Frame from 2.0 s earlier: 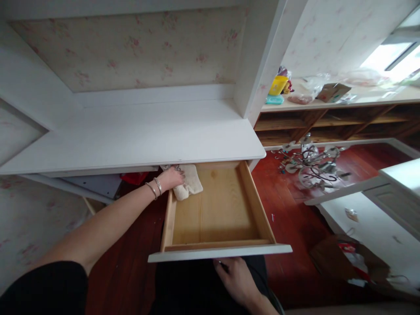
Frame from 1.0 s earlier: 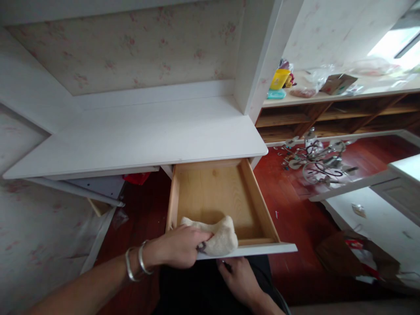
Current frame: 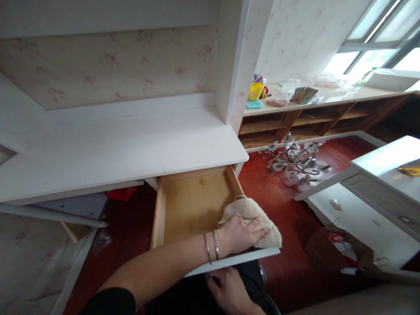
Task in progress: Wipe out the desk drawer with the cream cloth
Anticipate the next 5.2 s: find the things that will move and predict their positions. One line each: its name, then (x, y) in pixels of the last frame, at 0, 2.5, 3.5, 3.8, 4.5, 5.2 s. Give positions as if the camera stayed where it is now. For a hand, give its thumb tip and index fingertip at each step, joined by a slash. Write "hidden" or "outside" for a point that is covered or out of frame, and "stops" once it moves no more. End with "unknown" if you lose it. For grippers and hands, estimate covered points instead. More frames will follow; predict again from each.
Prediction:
cream cloth with grey pattern: (253, 220) (92, 260) (146, 233) (159, 206) (169, 185) (222, 175)
white-fronted wooden desk drawer: (200, 217) (200, 202) (198, 178) (194, 174) stops
left hand: (257, 236)/(269, 231) (68, 272)/(59, 263) (152, 236)/(147, 229) (162, 204)/(160, 199) (176, 178)/(172, 176) (225, 171)/(225, 167)
right hand: (210, 275)/(205, 283) (199, 235)/(198, 243) (194, 182)/(192, 183) (199, 193)/(195, 190) (231, 144)/(235, 142) (231, 143)/(236, 141)

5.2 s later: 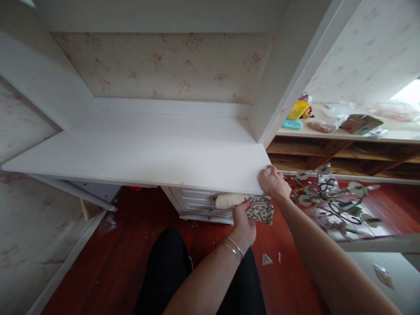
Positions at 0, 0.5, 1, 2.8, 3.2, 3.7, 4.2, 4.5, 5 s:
cream cloth with grey pattern: (245, 207) (234, 210) (193, 207) (195, 206) (191, 202) (242, 209) (217, 210) (205, 210) (184, 202)
left hand: (251, 203)/(251, 198) (236, 207)/(238, 206) (198, 204)/(196, 201) (200, 206)/(199, 202) (197, 201)/(194, 195) (248, 210)/(248, 205) unknown

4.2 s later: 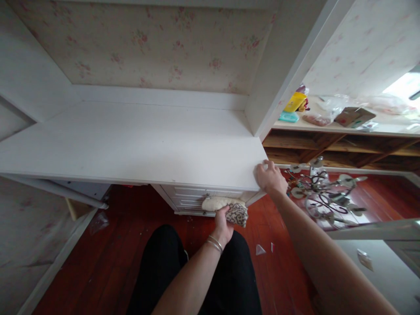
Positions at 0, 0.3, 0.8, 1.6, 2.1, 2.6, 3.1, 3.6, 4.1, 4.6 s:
cream cloth with grey pattern: (211, 207) (199, 207) (176, 202) (236, 208) (232, 211) (198, 209) (180, 204) (220, 206) (242, 209) (215, 210)

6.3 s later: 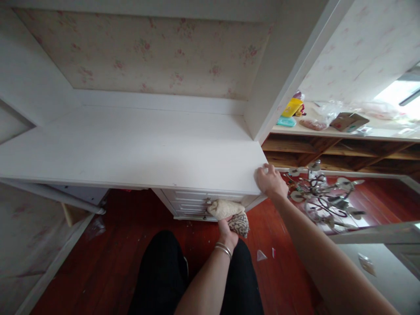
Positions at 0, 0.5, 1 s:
cream cloth with grey pattern: (230, 214) (185, 212) (60, 180)
left hand: (232, 214)/(234, 210) (188, 213)/(187, 208) (109, 186)/(84, 178)

